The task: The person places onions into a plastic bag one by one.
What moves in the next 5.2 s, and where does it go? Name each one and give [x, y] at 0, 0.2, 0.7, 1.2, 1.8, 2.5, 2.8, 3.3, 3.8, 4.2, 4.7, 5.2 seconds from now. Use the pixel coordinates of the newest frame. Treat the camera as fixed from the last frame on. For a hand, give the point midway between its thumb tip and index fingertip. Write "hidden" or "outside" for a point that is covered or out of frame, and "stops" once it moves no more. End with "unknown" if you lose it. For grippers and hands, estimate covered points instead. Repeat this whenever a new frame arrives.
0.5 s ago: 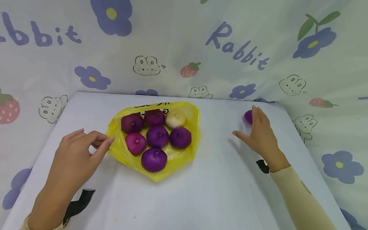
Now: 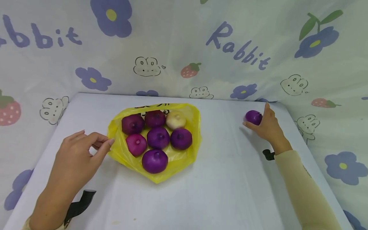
purple onion: [253, 118] [253, 118] [253, 118] [253, 118] [252, 117] [252, 118] [251, 119] [246, 120] [237, 121] [227, 122] [201, 133] [174, 147]
right hand: [251, 113] [252, 114] [252, 115] [251, 118] [249, 121] [249, 122] [247, 122] [241, 122] [231, 123] [220, 124] [194, 135] [168, 150]

